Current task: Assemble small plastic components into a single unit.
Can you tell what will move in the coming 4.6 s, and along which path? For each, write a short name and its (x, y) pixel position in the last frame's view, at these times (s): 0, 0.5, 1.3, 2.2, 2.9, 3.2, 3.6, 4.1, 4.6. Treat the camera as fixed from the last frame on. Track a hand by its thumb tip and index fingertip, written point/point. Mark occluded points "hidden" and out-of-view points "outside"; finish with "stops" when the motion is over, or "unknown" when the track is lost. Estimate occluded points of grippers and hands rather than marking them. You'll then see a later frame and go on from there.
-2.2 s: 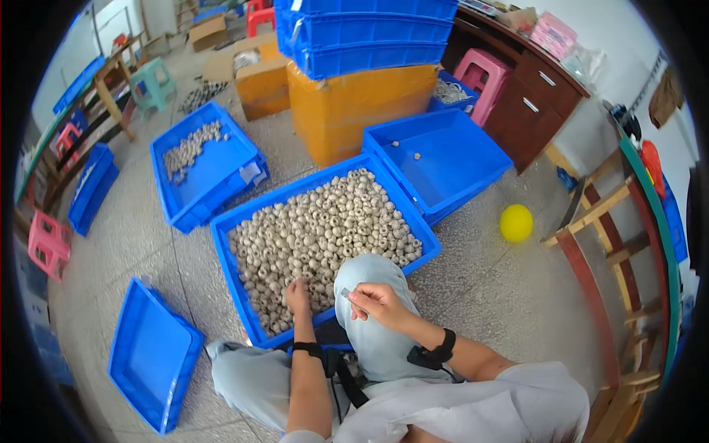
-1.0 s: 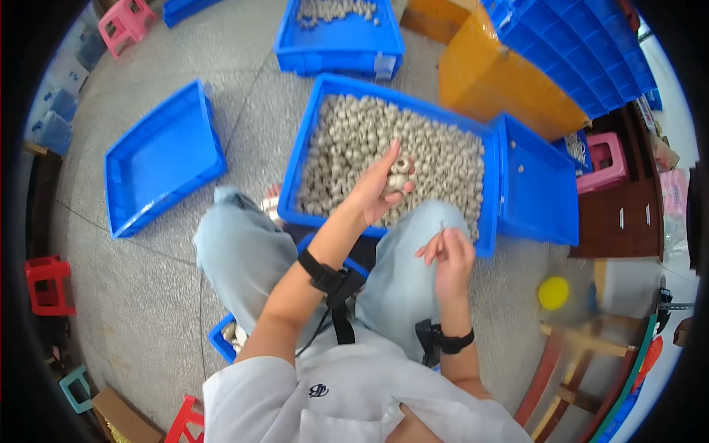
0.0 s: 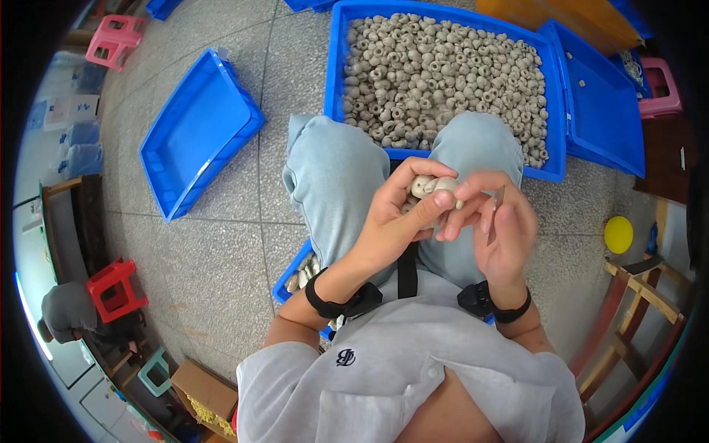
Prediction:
small metal blade: (495, 210) (472, 224) (455, 227) (451, 231) stops
handful of beige plastic figurine parts: (432, 193) (422, 212) (415, 218) (413, 222) stops
left hand: (447, 197)/(450, 180) (441, 228)/(448, 198) (437, 237)/(443, 201) (437, 239)/(443, 206) stops
right hand: (509, 206)/(483, 219) (484, 222)/(464, 238) (462, 230)/(448, 242) (457, 237)/(445, 247) (453, 237)/(441, 243) (456, 236)/(446, 244) stops

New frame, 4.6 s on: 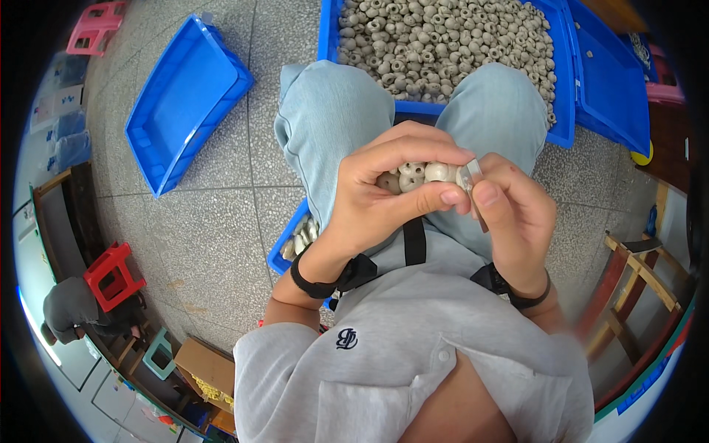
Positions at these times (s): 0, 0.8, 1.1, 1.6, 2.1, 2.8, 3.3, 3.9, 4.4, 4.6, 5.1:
right hand: (477, 190)/(471, 201) (479, 190)/(471, 200) (474, 190)/(468, 196) (479, 192)/(469, 197) (478, 192)/(468, 196) (485, 190)/(468, 205) (475, 197)/(468, 208) (472, 197)/(466, 203) (482, 203)/(467, 217) (480, 203)/(468, 218) (472, 204)/(466, 216)

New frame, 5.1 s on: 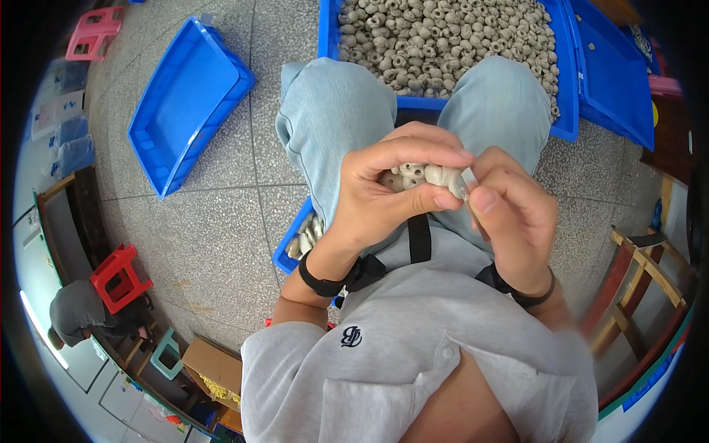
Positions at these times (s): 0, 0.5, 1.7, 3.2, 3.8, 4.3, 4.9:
small metal blade: (471, 188) (474, 191) (464, 188) (539, 148) (488, 162) (475, 171) (465, 185)
handful of beige plastic figurine parts: (428, 177) hidden (421, 175) (459, 106) (413, 161) (423, 162) (425, 171)
right hand: (475, 199)/(469, 211) (480, 198)/(471, 214) (471, 195)/(463, 206) (544, 139)/(531, 164) (494, 159)/(480, 181) (487, 167)/(472, 190) (474, 191)/(468, 209)

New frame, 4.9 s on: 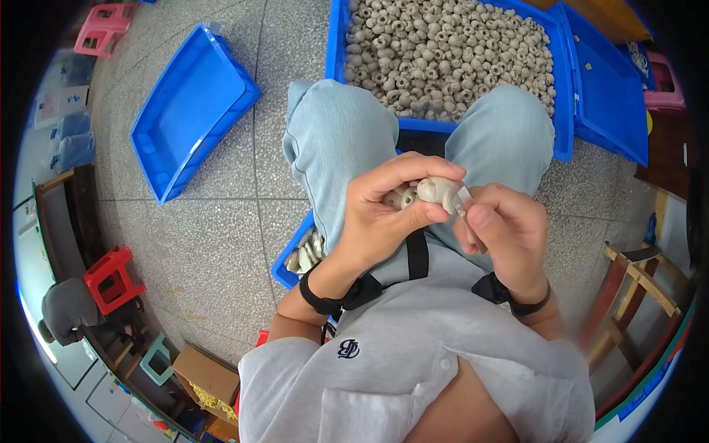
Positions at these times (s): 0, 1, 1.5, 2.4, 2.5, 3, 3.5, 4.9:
right hand: (473, 213)/(467, 229) (467, 213)/(458, 224) (467, 212)/(460, 221) (467, 211)/(462, 218) stops

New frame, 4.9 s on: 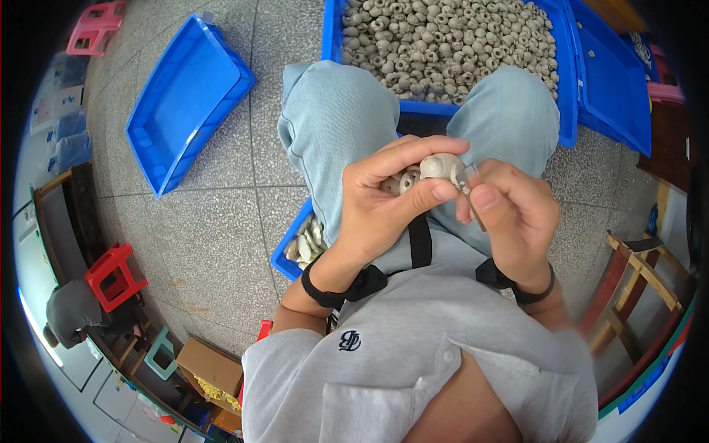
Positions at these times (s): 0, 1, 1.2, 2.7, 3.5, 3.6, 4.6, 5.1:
small metal blade: (473, 188) (473, 183) (473, 183) (472, 193) (475, 193) (474, 193) (465, 189) (497, 179)
right hand: (473, 192)/(467, 198) (471, 191)/(469, 193) (469, 191)/(467, 193) (481, 197)/(467, 215) (483, 196)/(468, 216) (484, 195)/(468, 216) (472, 195)/(456, 211) (503, 185)/(488, 207)

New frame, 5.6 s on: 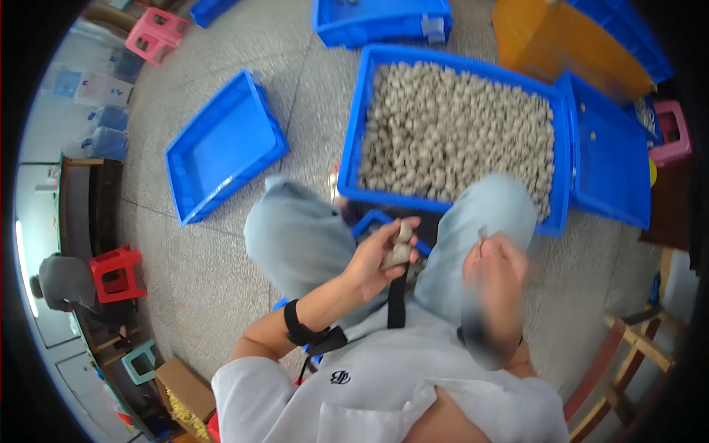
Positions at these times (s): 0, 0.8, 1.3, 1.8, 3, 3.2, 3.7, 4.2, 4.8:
small metal blade: (482, 238) hidden hidden hidden (423, 274) (423, 274) (421, 273) (422, 275) (423, 279)
handful of beige plastic figurine parts: (399, 247) hidden hidden (375, 238) (394, 267) (395, 267) (393, 267) stops
left hand: (396, 222)/(417, 226) (435, 187)/(443, 169) (393, 241)/(407, 229) (378, 248)/(383, 225) (408, 280)/(419, 253) (408, 279)/(420, 254) (410, 284)/(421, 253) (410, 282)/(420, 255) (409, 289)/(417, 257)
right hand: (489, 243)/(481, 265) (506, 235)/(496, 260) (451, 219)/(449, 242) (446, 234)/(445, 257) (424, 279)/(422, 291) (423, 278)/(421, 289) (420, 276)/(418, 287) (421, 276)/(418, 283) (424, 280)/(419, 285)

